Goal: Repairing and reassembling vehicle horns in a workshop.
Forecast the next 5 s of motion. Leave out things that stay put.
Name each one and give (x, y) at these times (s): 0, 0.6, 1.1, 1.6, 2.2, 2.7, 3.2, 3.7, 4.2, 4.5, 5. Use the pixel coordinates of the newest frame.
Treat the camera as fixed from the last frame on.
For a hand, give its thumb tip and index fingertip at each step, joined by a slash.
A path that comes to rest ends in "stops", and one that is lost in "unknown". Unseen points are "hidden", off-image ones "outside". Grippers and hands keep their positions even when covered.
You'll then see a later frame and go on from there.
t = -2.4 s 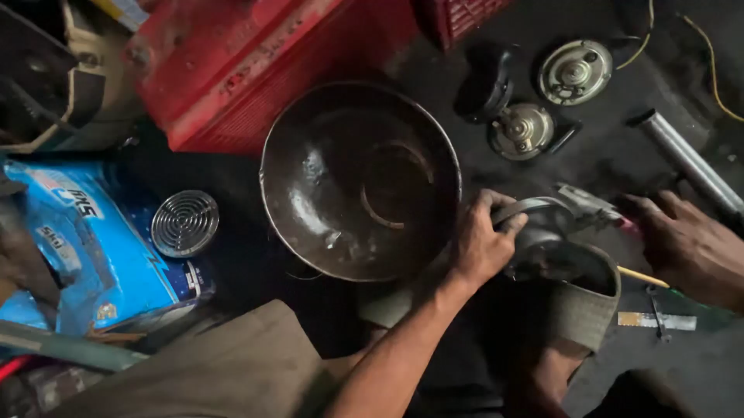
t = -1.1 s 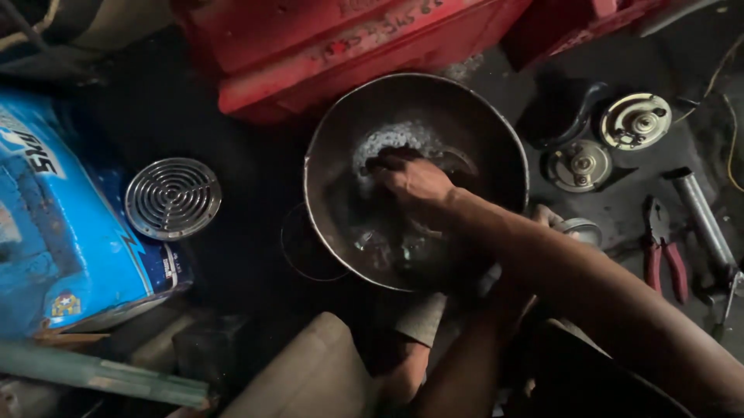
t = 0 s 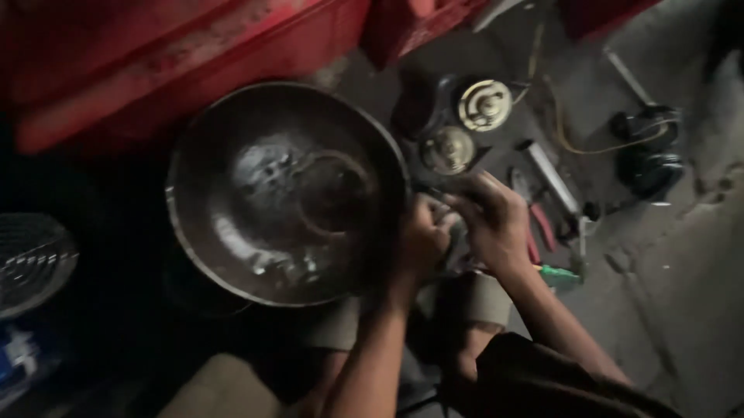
round metal horn with chrome grille and bracket: (446, 232) (462, 236) (463, 233) (461, 234) (461, 233) (460, 233) (480, 252) (488, 262) (497, 258) (496, 260) (497, 267)
left hand: (442, 216)/(442, 201) (453, 216)/(439, 207) (458, 211)/(443, 201) (454, 211)/(441, 205) (457, 213)/(442, 206) (456, 213)/(442, 203) (471, 255)/(460, 239) (498, 274)/(482, 252) (511, 264)/(506, 243) (511, 263)/(505, 245) (514, 281)/(509, 249)
right hand: (448, 200)/(453, 187) (485, 211)/(490, 212) (483, 209)/(491, 208) (478, 207)/(489, 207) (480, 202)/(489, 201) (480, 204)/(488, 202) (497, 242)/(502, 214) (507, 265)/(506, 234) (508, 257)/(508, 233) (508, 260)/(510, 234) (507, 270)/(505, 268)

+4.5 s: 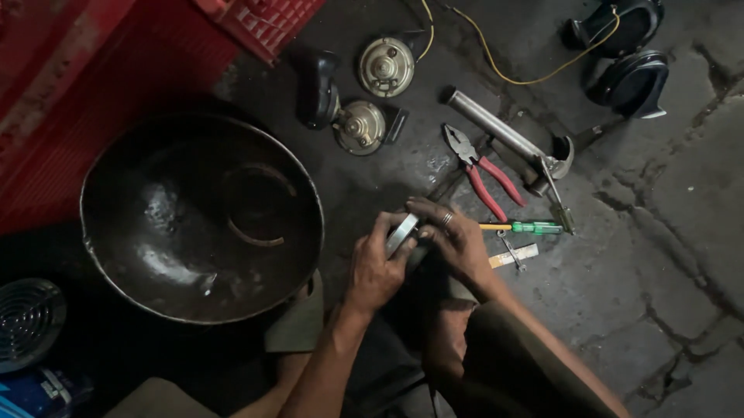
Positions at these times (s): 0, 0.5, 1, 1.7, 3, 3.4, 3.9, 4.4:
round metal horn with chrome grille and bracket: (403, 237) (410, 242) (417, 265) (416, 267) (431, 287) (435, 286) (424, 273) (416, 275)
left hand: (414, 237)/(405, 220) (423, 255)/(411, 223) (463, 280)/(440, 243) (456, 277)/(434, 249) (448, 249)/(449, 241) (445, 240)/(450, 234) (424, 224)/(436, 222) (410, 221)/(423, 223)
right hand: (420, 231)/(415, 205) (429, 240)/(428, 238) (469, 252)/(464, 249) (486, 255)/(461, 252) (486, 255)/(469, 253) (471, 254)/(467, 250) (456, 238)/(451, 233) (442, 235)/(434, 231)

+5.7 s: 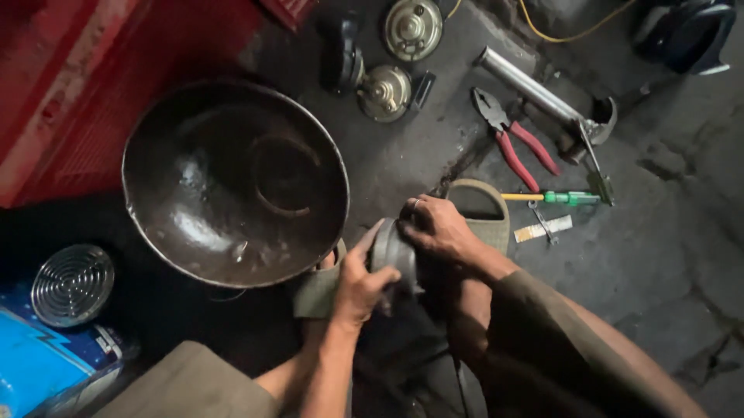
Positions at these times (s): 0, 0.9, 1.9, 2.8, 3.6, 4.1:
round metal horn with chrome grille and bracket: (395, 261) (380, 255) (386, 257) (387, 258) stops
left hand: (394, 267)/(385, 220) (367, 240)/(378, 218) (374, 244)/(375, 224) (376, 239)/(378, 222) (387, 236)/(388, 220) (385, 238)/(403, 218)
right hand: (403, 229)/(405, 213) (399, 224)/(403, 218) (407, 232)/(411, 222) (415, 228)/(409, 219) (423, 235)/(415, 227) (428, 230)/(417, 218)

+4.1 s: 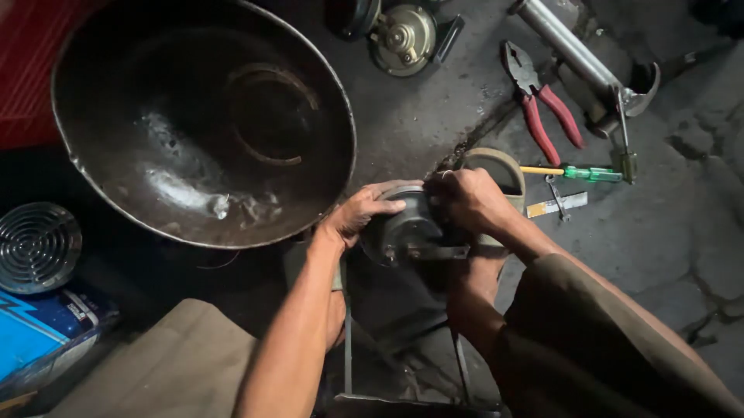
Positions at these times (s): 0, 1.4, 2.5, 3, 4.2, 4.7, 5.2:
round metal horn with chrome grille and bracket: (403, 224) (410, 203) (415, 205) (408, 194) (403, 205) (409, 201) (400, 213)
red-handled pliers: (535, 95) (502, 150) (476, 207) (480, 197) (472, 196) (453, 209) (547, 159)
left hand: (401, 208)/(420, 186) (402, 176)/(420, 160) (417, 212)/(426, 170) (415, 212)/(422, 170) (402, 215)/(417, 174) (407, 222)/(424, 174) (381, 198)/(391, 179)
right hand: (445, 200)/(433, 187) (528, 179)/(526, 181) (503, 255)/(487, 221) (506, 243)/(506, 222) (499, 233)/(484, 191) (474, 251)/(463, 223) (539, 198)/(536, 178)

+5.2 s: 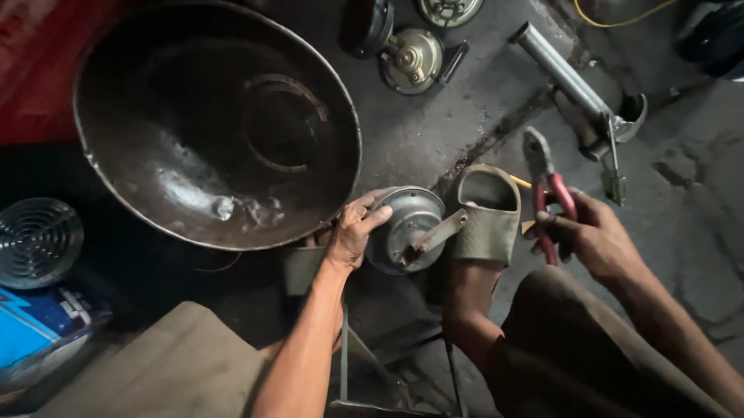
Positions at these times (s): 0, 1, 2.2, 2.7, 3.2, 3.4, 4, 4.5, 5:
round metal horn with chrome grille and bracket: (406, 229) (417, 236) (414, 245) (409, 257) (412, 278) (399, 273) (437, 228) (429, 227) (433, 235)
left hand: (388, 214)/(398, 196) (386, 215)/(398, 196) (386, 214)/(392, 208) (398, 218)/(405, 218) (396, 243)/(408, 242) (373, 245)/(385, 239) (418, 183)/(420, 180) (402, 177)/(407, 171) (398, 193)/(413, 183)
right hand: (538, 218)/(535, 200) (414, 300)/(421, 224) (430, 223)/(439, 213) (429, 245)/(437, 229) (433, 271)/(448, 246) (411, 276)/(412, 239) (478, 191)/(470, 183) (460, 202)/(456, 190) (463, 198)/(452, 192)

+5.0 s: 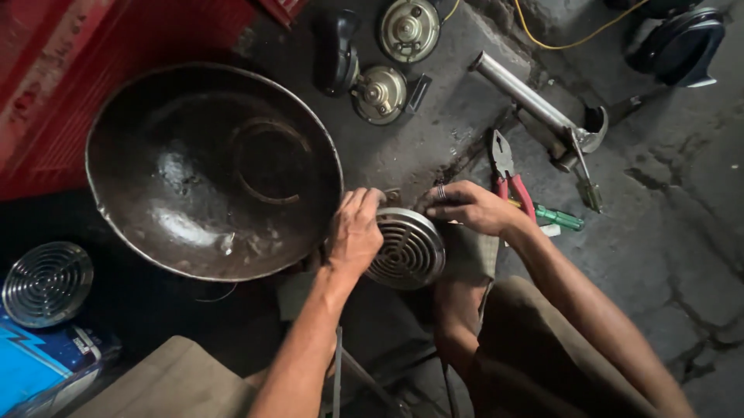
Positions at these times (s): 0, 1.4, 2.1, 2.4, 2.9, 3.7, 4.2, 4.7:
round metal horn with chrome grille and bracket: (403, 247) (391, 257) (386, 256) (387, 252) (389, 254) (385, 261) stops
right hand: (431, 211)/(422, 206) (410, 265)/(413, 255) (411, 260)/(410, 245) (422, 260)/(408, 242) (403, 249)/(396, 236) (404, 256)/(395, 233) stops

